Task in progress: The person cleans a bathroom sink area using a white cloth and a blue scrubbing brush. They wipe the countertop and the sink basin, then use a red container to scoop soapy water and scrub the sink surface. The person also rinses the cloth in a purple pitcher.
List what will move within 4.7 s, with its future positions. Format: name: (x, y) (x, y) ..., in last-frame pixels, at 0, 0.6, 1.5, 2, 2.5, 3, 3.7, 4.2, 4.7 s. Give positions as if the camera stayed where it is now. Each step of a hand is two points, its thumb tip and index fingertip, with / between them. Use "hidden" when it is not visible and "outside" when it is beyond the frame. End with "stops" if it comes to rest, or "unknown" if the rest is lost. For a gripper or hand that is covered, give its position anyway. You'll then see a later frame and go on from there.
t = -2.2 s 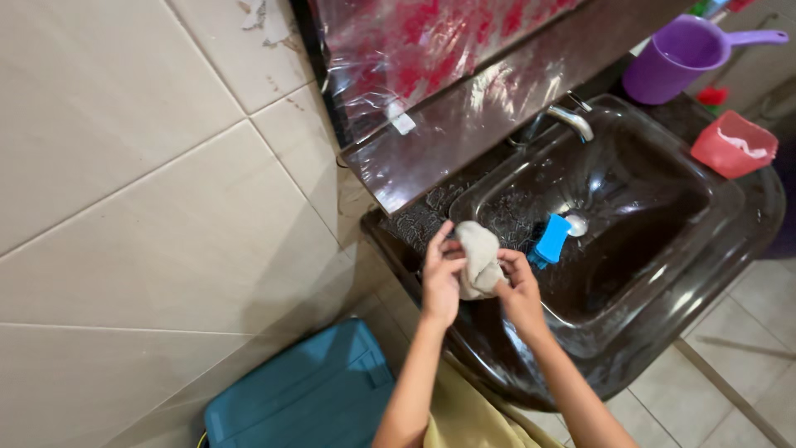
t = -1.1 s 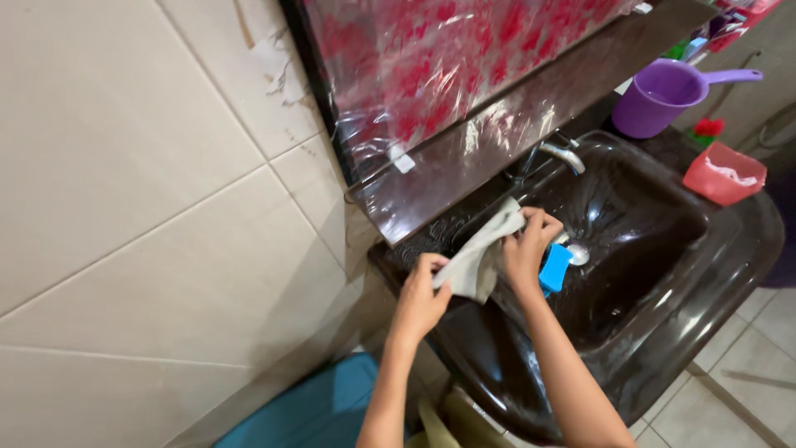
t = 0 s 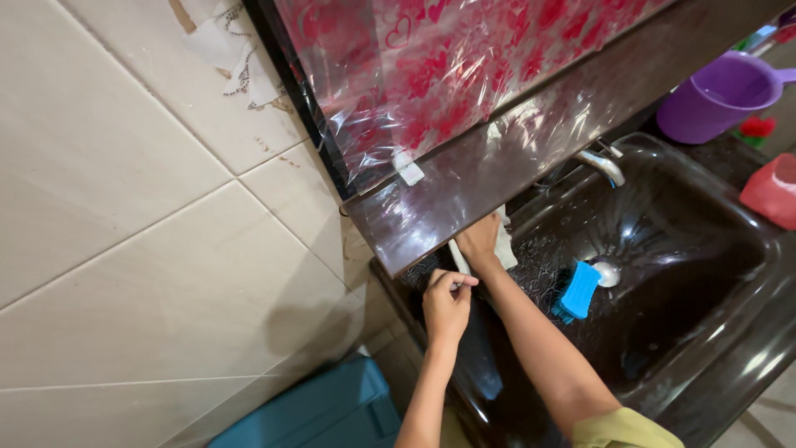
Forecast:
white cloth: (496, 246) (477, 258) (446, 278) (440, 283) (397, 311) (440, 320) (502, 242) (497, 254) (472, 276)
left hand: (468, 281)/(472, 278) (459, 303)/(461, 302) (439, 326)/(439, 327) (441, 334)/(441, 336) (427, 357)/(426, 357) (430, 388)/(431, 386) (520, 296)/(512, 281) (498, 279)/(486, 271) (465, 296)/(458, 296)
right hand: (453, 216)/(458, 215) (423, 235)/(429, 228) (405, 268)/(402, 255) (400, 276)/(400, 256) (376, 307)/(368, 299) (457, 277)/(436, 273) (507, 199)/(495, 210) (485, 212)/(491, 203) (461, 238)/(462, 226)

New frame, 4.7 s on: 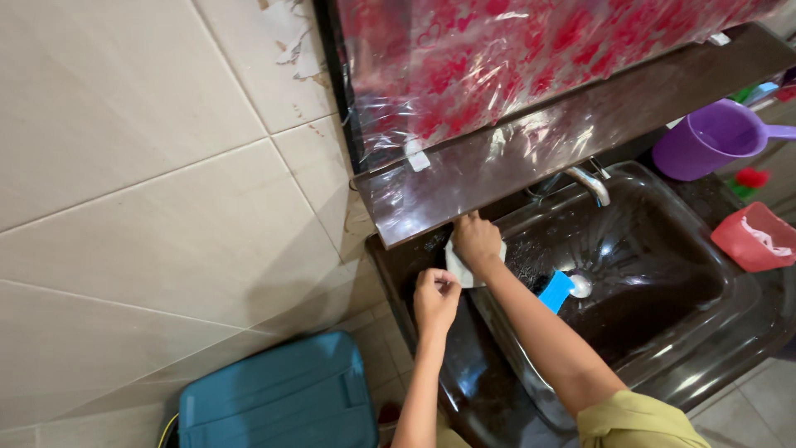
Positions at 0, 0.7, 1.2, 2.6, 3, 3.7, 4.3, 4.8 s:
white cloth: (465, 264) (450, 295) (442, 315) (452, 342) (468, 371) (469, 367) (453, 346) (418, 254)
left hand: (455, 281)/(450, 279) (413, 311)/(410, 308) (429, 336)/(424, 331) (442, 341)/(441, 334) (444, 357)/(446, 351) (436, 377)/(441, 370) (396, 330)/(389, 311) (431, 343)/(393, 309)
right hand: (461, 229)/(464, 217) (400, 259)/(409, 255) (447, 263)/(441, 269) (450, 303)/(453, 295) (464, 321)/(470, 316) (490, 369)/(497, 342) (435, 357)/(455, 324) (391, 257)/(409, 241)

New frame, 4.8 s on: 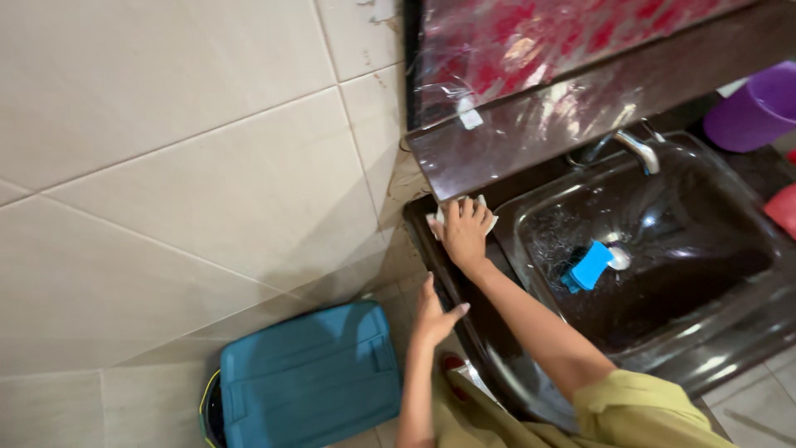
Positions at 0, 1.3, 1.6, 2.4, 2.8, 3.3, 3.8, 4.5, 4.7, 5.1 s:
white cloth: (458, 219) (403, 208) (420, 205) (411, 202) (369, 269) (426, 277) (467, 282) (501, 287) (508, 287) (500, 291)
left hand: (466, 307)/(428, 273) (466, 310)/(427, 278) (465, 311)/(428, 280) (466, 311)/(427, 277) (449, 305)/(433, 285) (389, 276)/(409, 262) (435, 268)/(440, 268) (478, 304)/(453, 259) (490, 307)/(468, 254) (491, 275)/(489, 253)
right hand: (431, 221)/(450, 205) (413, 214)/(404, 207) (432, 207)/(421, 201) (413, 210)/(405, 200) (367, 268)/(364, 249) (454, 246)/(435, 241) (485, 283)/(483, 265) (538, 293)/(541, 270) (537, 300)/(543, 259) (505, 309)/(520, 270)

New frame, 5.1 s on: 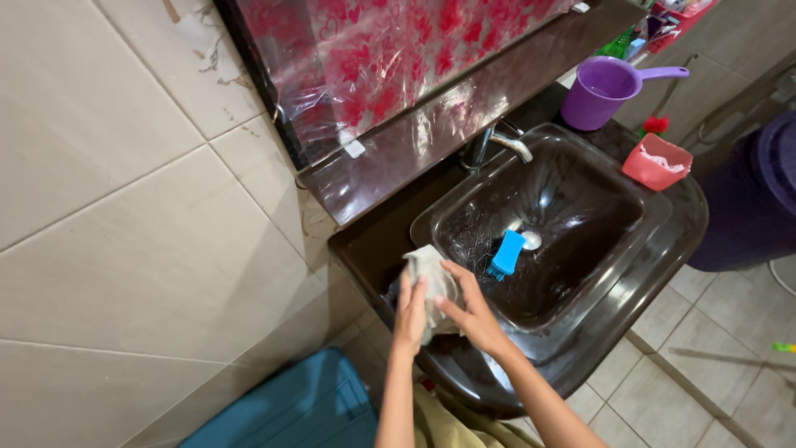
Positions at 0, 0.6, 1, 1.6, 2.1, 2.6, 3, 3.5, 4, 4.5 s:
white cloth: (432, 289) (440, 185) (441, 185) (442, 185) (447, 204) (446, 194) (446, 186) (445, 176) hidden hidden
left hand: (420, 277)/(416, 259) (411, 258)/(402, 248) (420, 259)/(409, 249) (429, 192)/(408, 184) (457, 164)/(447, 163) (451, 161)/(447, 168) (458, 159)/(456, 157) (441, 184)/(443, 167) (450, 154)/(444, 156) (440, 164)/(438, 157)
right hand: (438, 302)/(442, 264) (458, 150)/(460, 149) (423, 168)/(430, 172) (434, 187)/(437, 174) (449, 187)/(452, 147) (451, 193)/(455, 172) stops

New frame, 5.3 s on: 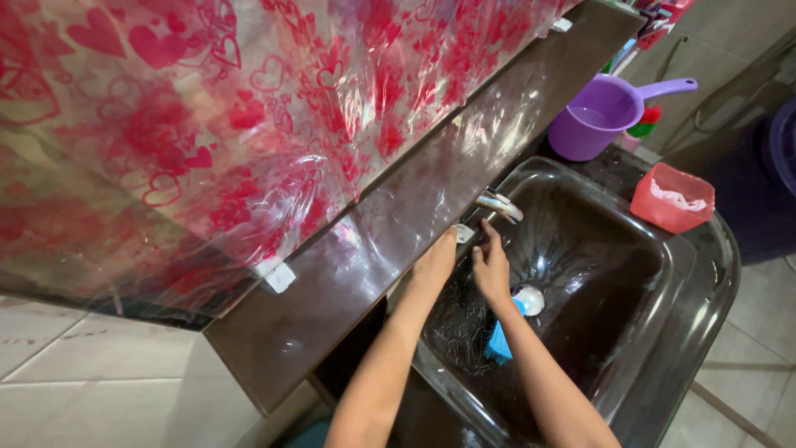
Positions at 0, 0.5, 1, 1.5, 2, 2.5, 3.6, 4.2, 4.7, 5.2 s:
white cloth: (458, 236) (403, 297) (427, 281) (421, 291) (392, 332) (352, 384) (365, 401) (355, 368) outside outside
left hand: (448, 241)/(449, 234) (409, 266)/(406, 262) (413, 237)/(406, 228) (355, 329)/(342, 314) (316, 379)/(294, 368) (277, 422)/(276, 393) outside/(321, 423) outside/(325, 420) outside/(316, 413) (313, 444)/(337, 411)
right hand: (477, 250)/(486, 224) (465, 296)/(462, 276) (443, 270)/(457, 242) (413, 273)/(414, 251) (370, 315)/(374, 284) (316, 392)/(315, 349) (354, 434)/(312, 401) (319, 383)/(296, 350) outside/(373, 444) outside/(346, 440)

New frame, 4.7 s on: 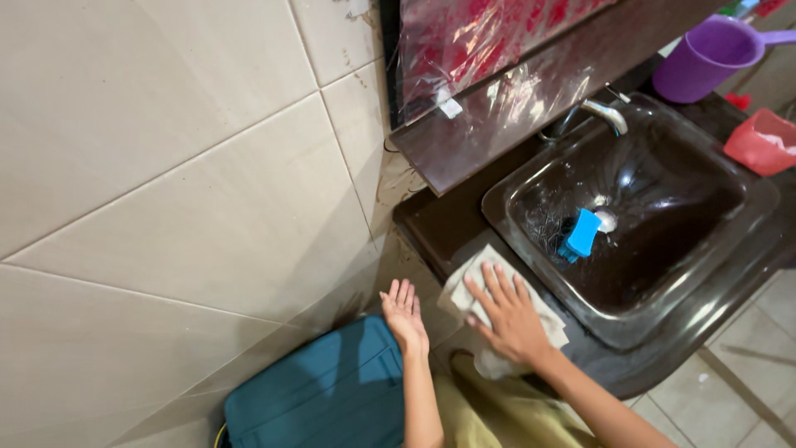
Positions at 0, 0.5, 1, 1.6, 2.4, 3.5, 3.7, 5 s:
white cloth: (498, 305) (483, 291) (530, 333) (573, 383) (525, 344) (628, 357) (656, 338) (648, 316)
left hand: (380, 296)/(395, 279) (395, 297)/(411, 283) (427, 300)/(444, 289) (419, 326)/(434, 312) (422, 348)/(440, 332) (439, 378)/(455, 363) (423, 380)/(432, 366) (560, 328)/(539, 312)
right hand: (468, 318)/(468, 276) (454, 319)/(444, 272) (510, 332)/(512, 289) (559, 401)/(551, 352) (499, 373)/(484, 353) (626, 378)/(620, 357) (657, 349)/(655, 331) (639, 285)/(633, 284)

